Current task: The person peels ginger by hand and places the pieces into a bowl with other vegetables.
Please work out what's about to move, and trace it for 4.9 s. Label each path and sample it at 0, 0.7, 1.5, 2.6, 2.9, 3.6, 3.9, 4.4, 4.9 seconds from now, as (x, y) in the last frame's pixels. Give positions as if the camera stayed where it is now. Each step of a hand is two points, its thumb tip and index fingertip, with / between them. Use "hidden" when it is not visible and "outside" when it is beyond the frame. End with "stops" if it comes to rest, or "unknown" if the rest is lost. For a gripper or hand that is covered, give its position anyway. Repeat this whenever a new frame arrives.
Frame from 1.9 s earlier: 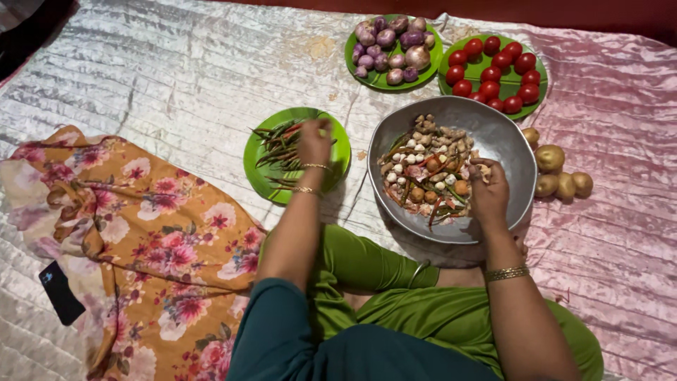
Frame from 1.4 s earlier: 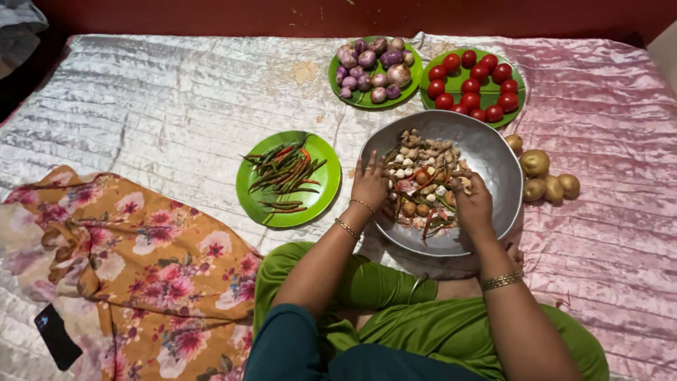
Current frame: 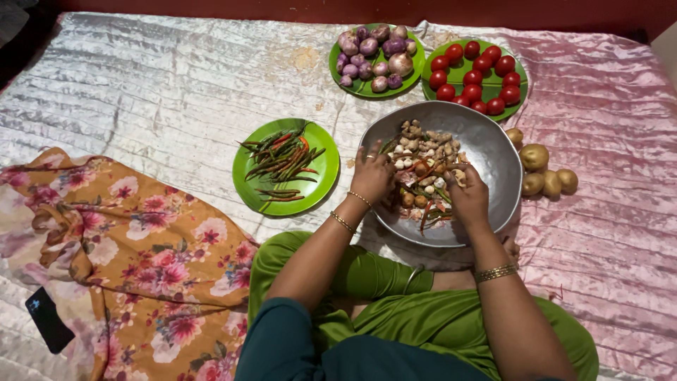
pale ginger piece: (458, 177) (436, 186) (438, 184) (450, 175) (446, 180) (447, 176) (441, 181) (445, 179) (457, 174)
left hand: (396, 179)/(391, 165) (417, 196)/(426, 190) (429, 196)/(425, 182) (435, 186)/(436, 178) (435, 188)/(433, 181) (436, 183)/(432, 176) (424, 189)/(427, 173) (399, 171)/(407, 168) (384, 157)/(389, 152)
right hand: (445, 175)/(447, 168) (428, 188)/(427, 171) (429, 180)/(433, 175) (444, 177)/(447, 169) (439, 179)/(445, 170) (440, 176)/(443, 169) (438, 187)/(434, 166) (444, 190)/(443, 171) (459, 182)/(457, 166)

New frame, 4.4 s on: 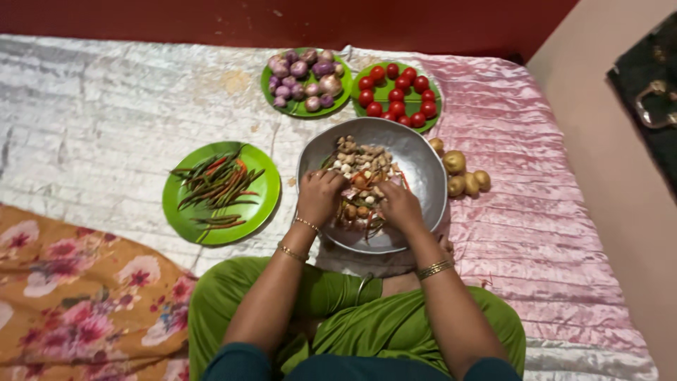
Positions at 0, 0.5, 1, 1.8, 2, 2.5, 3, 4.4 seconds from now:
pale ginger piece: (380, 193) (390, 187) (377, 192) (374, 198) (379, 195) (369, 195) (375, 194) (392, 185)
left hand: (338, 189)/(346, 186) (323, 177)/(327, 171) (349, 186)/(345, 182) (345, 192)/(347, 185) (333, 184)/(336, 179) (344, 198)/(348, 184) (333, 183)/(332, 176) (327, 182)/(327, 175)
right hand: (381, 204)/(378, 186) (392, 194)/(390, 180) (371, 193)/(379, 167) (377, 204)/(372, 188) (381, 201)/(376, 186) (368, 199)/(372, 173) (377, 199)/(370, 184) (389, 182)/(388, 174)

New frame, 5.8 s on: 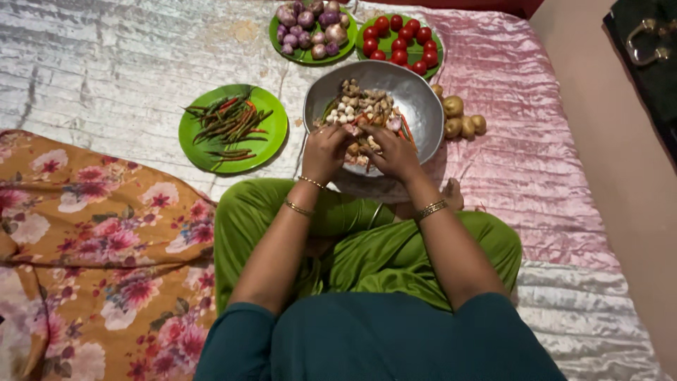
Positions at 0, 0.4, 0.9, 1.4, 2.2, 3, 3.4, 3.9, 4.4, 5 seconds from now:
pale ginger piece: (372, 144) (381, 165) (434, 157) (460, 166) (434, 140) (362, 125) (367, 124) (389, 113) (385, 106) (388, 107)
orange-red chili: hidden hidden hidden hidden hidden hidden (337, 103) (247, 77) (206, 113) hidden
left hand: (351, 140)/(348, 138) (361, 159)/(362, 158) (355, 197)/(354, 190) (372, 198)/(373, 188) (402, 247)/(412, 242) (358, 113)/(350, 111) (341, 103)/(337, 101) (220, 78)/(223, 83) (188, 123)/(198, 129) (207, 107)/(188, 111)
right hand: (360, 149)/(361, 124) (369, 169)/(368, 156) (421, 154)/(423, 144) (457, 171)/(453, 147) (430, 134)/(423, 122) (365, 129)/(356, 112) (362, 127)/(357, 116) (375, 110)/(377, 117) (371, 102)/(375, 108) (377, 101)/(378, 106)

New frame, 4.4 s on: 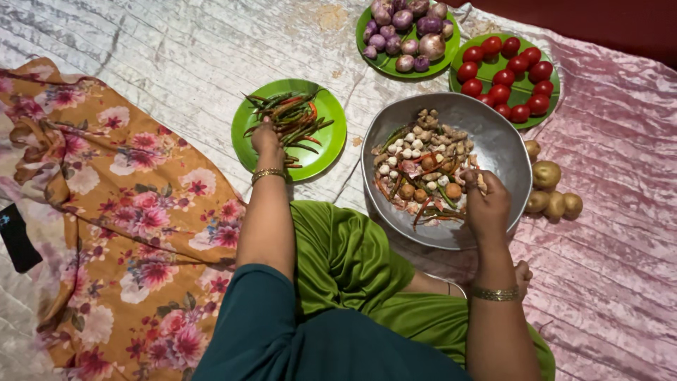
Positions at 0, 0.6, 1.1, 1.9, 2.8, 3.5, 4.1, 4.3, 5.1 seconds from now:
pale ginger piece: (480, 182) (484, 186) (491, 193) (486, 191) (492, 190) (480, 197) (493, 210) (493, 209) (467, 206)
long olive-green chili: (394, 138) (394, 138) (394, 138) (394, 138) (412, 147) (453, 187) (470, 189) (474, 189) (478, 186)
left hand: (266, 115)/(274, 123) (288, 108)/(269, 106) (401, 154)/(401, 149) (399, 168)/(397, 152) (407, 155)/(412, 151) (443, 194)/(449, 186) (449, 199)/(455, 193) (449, 197)/(455, 193) (444, 188)/(450, 183)
right hand: (465, 173)/(467, 177) (473, 176)/(471, 178) (479, 183)/(480, 179) (473, 184)/(478, 178) (476, 181)/(479, 176) (464, 187)/(461, 184) (504, 185)/(490, 184) (506, 185)/(495, 183) (455, 189)/(453, 179)

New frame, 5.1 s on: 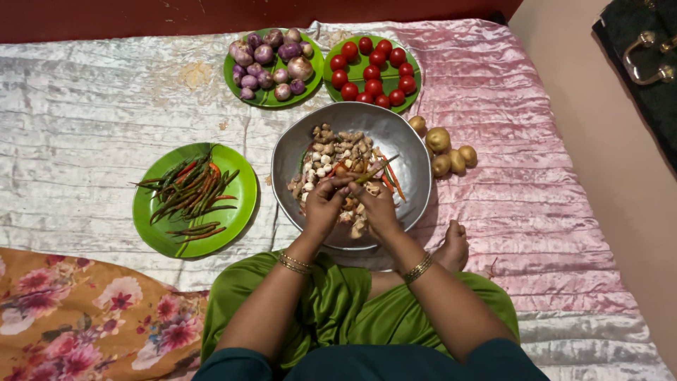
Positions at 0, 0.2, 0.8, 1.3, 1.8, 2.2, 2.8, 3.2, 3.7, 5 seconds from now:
pale ginger piece: (369, 195) (370, 193) (378, 190) (384, 190) (388, 186) (396, 187) (400, 186) (403, 185) (382, 191) (375, 182)
long olive-green chili: (371, 173) (373, 170) (373, 168) (378, 166) (378, 168) (379, 171) (382, 171) (384, 171) (363, 165) (354, 172)
left hand: (347, 187)/(349, 180) (348, 189)/(351, 182) (349, 186)/(353, 178) (352, 186)/(356, 180) (353, 187)/(357, 180) (354, 187)/(358, 181) (354, 188)/(358, 182) (354, 190)/(360, 181) (343, 180)/(343, 172) (332, 172)/(334, 175)
right hand: (352, 186)/(348, 177) (357, 181)/(351, 176) (369, 171)/(362, 170) (378, 168)/(371, 167) (388, 163)/(381, 164) (396, 159)/(396, 158) (407, 155)/(404, 154) (413, 153)/(407, 153) (380, 165)/(377, 174) (367, 180)/(367, 168)

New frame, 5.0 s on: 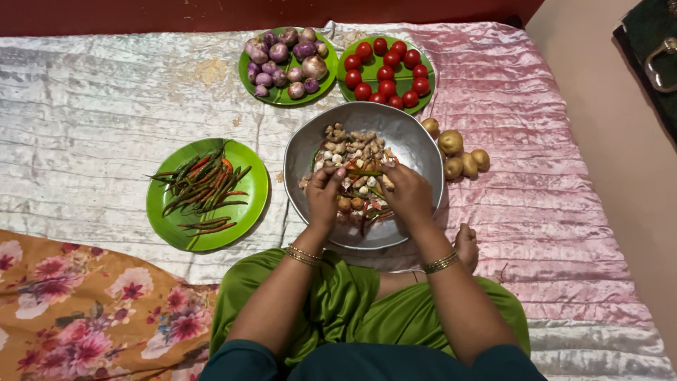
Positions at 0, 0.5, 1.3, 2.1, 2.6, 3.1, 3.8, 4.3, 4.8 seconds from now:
pale ginger piece: (386, 182) (393, 182) (393, 183) (385, 186) (383, 186) (380, 196) (389, 185) (397, 178) (390, 179)
left hand: (343, 171)/(346, 174) (334, 168)/(336, 169) (332, 168)/(338, 166) (364, 191)/(360, 186) (363, 189)/(361, 185) (360, 189)/(363, 184) (361, 187)/(360, 166) (367, 191)/(369, 179) (357, 185)/(360, 181)
right hand: (378, 181)/(378, 168) (383, 179)/(382, 169) (374, 184)/(379, 172) (372, 185)/(371, 175) (368, 184)/(371, 181) (377, 180)/(371, 180) (370, 192)/(365, 180) (378, 180)/(377, 179) (370, 183)/(368, 171)

